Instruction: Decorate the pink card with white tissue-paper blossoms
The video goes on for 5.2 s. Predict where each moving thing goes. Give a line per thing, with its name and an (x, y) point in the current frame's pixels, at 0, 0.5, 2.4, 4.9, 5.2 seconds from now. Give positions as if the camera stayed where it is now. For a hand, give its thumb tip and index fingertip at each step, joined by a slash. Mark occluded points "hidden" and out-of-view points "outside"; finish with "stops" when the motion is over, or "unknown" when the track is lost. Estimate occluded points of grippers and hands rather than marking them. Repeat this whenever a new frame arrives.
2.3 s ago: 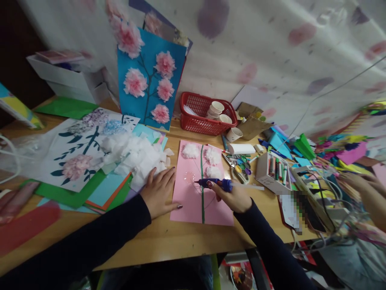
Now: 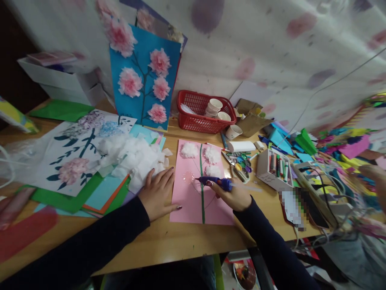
blue hot glue gun: (221, 184) (222, 184) (282, 200) (275, 202) (275, 202)
wooden pointed craft tool: hidden hidden hidden (253, 211) (228, 199)
left hand: (182, 205)/(177, 175) (182, 204)/(177, 175) (173, 199)/(176, 174) (167, 210)/(173, 194) (131, 184)/(135, 179)
right hand: (210, 183)/(209, 187) (210, 184)/(210, 189) (279, 190)/(265, 199) (299, 253)/(291, 235) (229, 190)/(232, 192)

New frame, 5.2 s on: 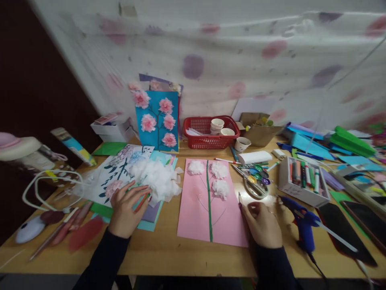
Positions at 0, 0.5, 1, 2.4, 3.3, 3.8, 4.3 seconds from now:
wooden pointed craft tool: (243, 214) (248, 219) (248, 217) (232, 187) (217, 190) (221, 187) (215, 192)
small white tissue piece: hidden hidden (150, 177) (190, 188) (191, 193) (190, 190) (191, 194)
left hand: (148, 197)/(151, 193) (158, 182)/(157, 183) (153, 176)/(154, 175) (190, 189)/(190, 186) (191, 193)/(194, 194) (190, 191)/(192, 192) (193, 195)/(194, 197)
right hand: (242, 204)/(248, 208) (248, 208)/(250, 214) (246, 206)/(249, 211) (231, 184)/(220, 187) (220, 185)/(207, 192) (227, 181)/(213, 186) (220, 183)/(207, 193)

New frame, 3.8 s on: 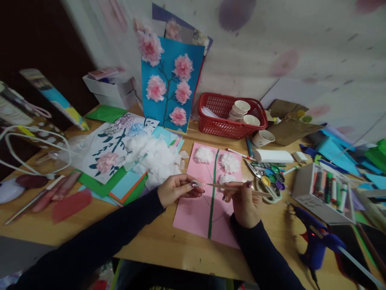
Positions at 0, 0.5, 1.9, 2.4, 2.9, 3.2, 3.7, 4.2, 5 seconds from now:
wooden pointed craft tool: (238, 189) (228, 193) (226, 179) (219, 180) (216, 179) (215, 178) (239, 185) (243, 184) (225, 175)
small white tissue piece: (198, 185) (198, 190) (200, 173) (199, 176) (198, 176) (198, 176) (199, 175) stops
left hand: (198, 185)/(198, 185) (201, 191)/(199, 191) (198, 172)/(203, 172) (198, 174)/(203, 175) (198, 173)/(204, 175) (198, 173)/(204, 174) (187, 155)/(194, 153) (165, 166)/(169, 161) (199, 175)/(197, 174)
right hand: (247, 183)/(225, 184) (236, 184)/(216, 191) (225, 175)/(222, 179) (217, 177)/(214, 179) (214, 176)/(212, 180) (213, 175)/(211, 180) (243, 179)/(232, 185) (243, 179)/(234, 184) (225, 171)/(218, 177)

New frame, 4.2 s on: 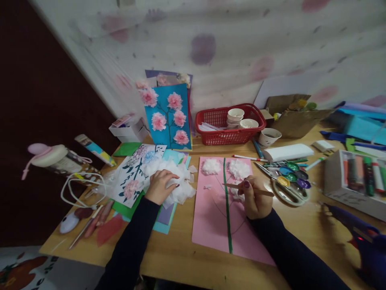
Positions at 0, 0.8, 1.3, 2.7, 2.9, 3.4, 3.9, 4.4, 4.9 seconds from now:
wooden pointed craft tool: (248, 189) (230, 184) (230, 186) (255, 193) (262, 194) (236, 205) stops
small white tissue piece: hidden hidden hidden hidden (176, 182) (217, 195) (219, 196) (218, 196) (215, 193)
left hand: (176, 185)/(179, 179) (209, 187)/(207, 187) (208, 187)/(212, 182) (176, 188)/(174, 188) (177, 181)/(173, 179) (217, 194)/(212, 180) (213, 195)/(212, 177) (217, 197)/(209, 175) (213, 195)/(209, 172)
right hand: (246, 184)/(240, 190) (229, 179)/(225, 186) (229, 181)/(225, 189) (249, 186)/(236, 188) (257, 188)/(245, 193) (223, 201)/(221, 201) (226, 197)/(222, 200) (225, 199)/(222, 201) (227, 197)/(217, 199)

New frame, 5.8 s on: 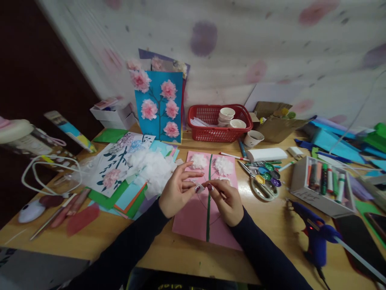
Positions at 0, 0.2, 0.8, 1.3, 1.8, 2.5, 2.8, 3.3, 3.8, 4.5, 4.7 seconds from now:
wooden pointed craft tool: (220, 193) (218, 195) (221, 193) (218, 204) (220, 194) (220, 196) (221, 197) (220, 198) (217, 199) (226, 190) (226, 193)
small white tissue piece: (201, 187) (197, 186) (200, 184) (198, 185) (203, 185) (201, 187) (200, 190) (200, 192) (200, 191) (191, 185) (190, 184)
left hand: (200, 187)/(193, 164) (199, 181)/(191, 167) (197, 179)/(187, 167) (197, 181)/(188, 168) (201, 187)/(191, 167) (199, 188)/(198, 182) (199, 189)/(196, 185) (199, 191)/(196, 184) (198, 190)/(195, 176) (193, 186)/(186, 169) (190, 185)/(183, 168)
right hand: (209, 187)/(204, 187) (204, 192)/(202, 187) (208, 188)/(208, 192) (206, 188)/(204, 188) (209, 187)/(205, 189) (207, 190)/(206, 191) (208, 193)/(205, 190) (208, 193)/(204, 191) (204, 195)/(202, 194) (225, 185)/(207, 184) (238, 184)/(214, 183)

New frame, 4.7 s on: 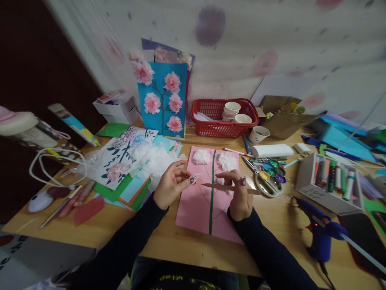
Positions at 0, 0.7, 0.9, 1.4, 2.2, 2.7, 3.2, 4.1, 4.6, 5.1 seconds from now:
wooden pointed craft tool: (231, 188) (219, 186) (215, 187) (211, 184) (210, 188) (218, 209) (222, 203) (222, 179) (218, 181) (219, 178)
small white tissue piece: hidden hidden hidden hidden hidden hidden hidden (191, 174) (167, 169) (192, 177)
left hand: (194, 180)/(187, 163) (194, 177)/(191, 158) (195, 176)/(193, 158) (195, 176)/(195, 159) (184, 178)/(190, 162) (159, 167)/(161, 165) (162, 167)/(162, 162) (190, 172)/(186, 171) (166, 168)/(165, 169) (193, 175)/(190, 171)
right hand: (244, 180)/(218, 179) (217, 181)/(214, 190) (213, 181)/(210, 189) (210, 179)/(207, 185) (209, 184)/(207, 190) (210, 201)/(210, 206) (216, 194)/(212, 197) (223, 172)/(214, 178) (219, 174)/(211, 180) (221, 173)/(213, 175)

